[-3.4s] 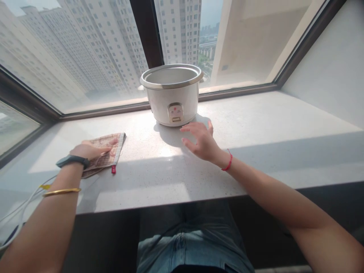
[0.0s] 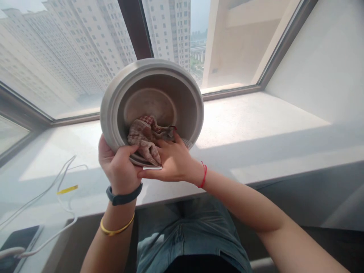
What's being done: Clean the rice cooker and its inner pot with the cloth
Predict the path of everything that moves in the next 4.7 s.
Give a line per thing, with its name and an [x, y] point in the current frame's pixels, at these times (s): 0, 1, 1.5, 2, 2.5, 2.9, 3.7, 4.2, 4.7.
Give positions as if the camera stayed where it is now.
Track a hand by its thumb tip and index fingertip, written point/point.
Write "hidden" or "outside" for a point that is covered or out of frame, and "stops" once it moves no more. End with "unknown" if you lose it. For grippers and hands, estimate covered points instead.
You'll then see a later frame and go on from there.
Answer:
metal inner pot: [152, 112] [146, 129] [142, 109] [140, 120] [131, 116] [158, 130] [150, 114] [155, 121] [166, 121]
pink checkered cloth: [148, 139] [172, 154] [162, 146] [174, 139] [173, 159] [180, 138] [173, 146] [176, 136] [155, 121]
left hand: [137, 146]/[122, 135] [114, 145]/[109, 115] [149, 150]/[144, 151] [128, 162]/[122, 150] [155, 174]/[152, 171] [149, 170]/[143, 177] [150, 150]/[147, 148] [141, 142]/[132, 135] [159, 147]/[148, 134]
right hand: [142, 174]/[140, 143] [174, 165]/[178, 168] [167, 156]/[166, 159] [182, 149]/[178, 149] [174, 169]/[175, 165] [190, 146]/[186, 145] [174, 152]/[181, 156] [179, 151]/[180, 145] [150, 143]/[140, 140]

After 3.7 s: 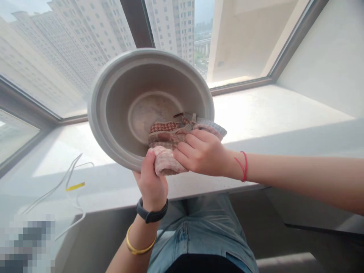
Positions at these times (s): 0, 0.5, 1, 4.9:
metal inner pot: [151, 111] [157, 119] [169, 118] [164, 134]
pink checkered cloth: [176, 144] [179, 134] [157, 118] [189, 82]
left hand: [152, 149]/[149, 147] [143, 141]/[133, 133] [161, 145]/[149, 132] [138, 159]/[144, 167]
right hand: [177, 151]/[185, 155] [182, 149]/[184, 143] [153, 141]/[143, 138] [189, 72]/[180, 85]

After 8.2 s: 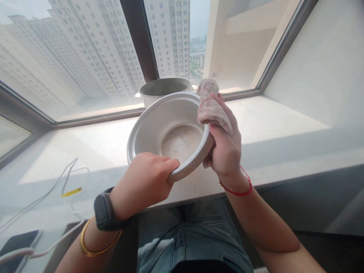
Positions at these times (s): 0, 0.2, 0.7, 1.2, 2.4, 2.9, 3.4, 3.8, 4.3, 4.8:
white rice cooker body: [165, 89] [165, 89] [165, 89] [165, 89] [165, 89] [165, 89] [165, 101] [166, 100] [164, 101] hidden
metal inner pot: [171, 136] [171, 143] [171, 146] [161, 152] [238, 133] [245, 103] [243, 101] [241, 99] stops
pink checkered cloth: [212, 108] [211, 117] [211, 131] [214, 142] [192, 158] [192, 158] [192, 158] [187, 158] [213, 146] [200, 113]
left hand: [170, 171]/[170, 177] [164, 172]/[165, 179] [161, 171]/[163, 178] [150, 179]/[154, 187] [163, 148]/[162, 133] [140, 104]/[144, 110] [145, 88]/[148, 96] [150, 92]/[140, 95] unknown

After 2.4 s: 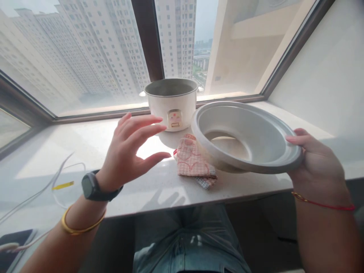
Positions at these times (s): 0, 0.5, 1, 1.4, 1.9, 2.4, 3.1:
white rice cooker body: [172, 105] [172, 105] [173, 103] [173, 102] [172, 104] [169, 109] [176, 119]
metal inner pot: [245, 138] [251, 108] [249, 106] stops
pink checkered cloth: [195, 161] [195, 161] [195, 161] [189, 160] [217, 150] [207, 116] [193, 134]
left hand: [169, 150]/[169, 134] [145, 103]/[149, 109] [150, 87]/[153, 95] [155, 91]/[145, 94] unknown
right hand: [281, 139]/[293, 135] [271, 118]/[286, 110] unknown

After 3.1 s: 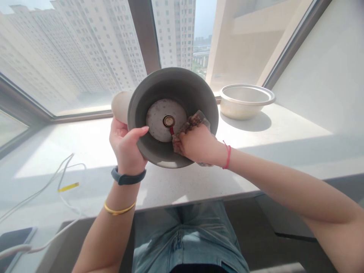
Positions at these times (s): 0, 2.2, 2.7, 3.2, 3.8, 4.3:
white rice cooker body: [171, 118] [175, 118] [169, 114] [165, 112] [172, 116] [172, 119]
pink checkered cloth: [191, 133] hidden hidden [160, 154] [160, 116] [164, 110]

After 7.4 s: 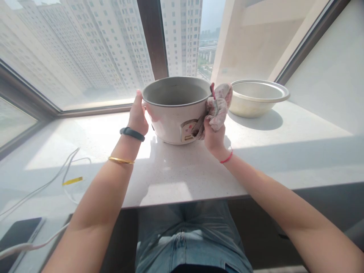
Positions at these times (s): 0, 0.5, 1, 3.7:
pink checkered cloth: [216, 108] [176, 114] [166, 145] [298, 142]
right hand: [207, 115]/[217, 100] [172, 135]/[164, 117] [172, 153]/[159, 148] [272, 126]/[280, 126]

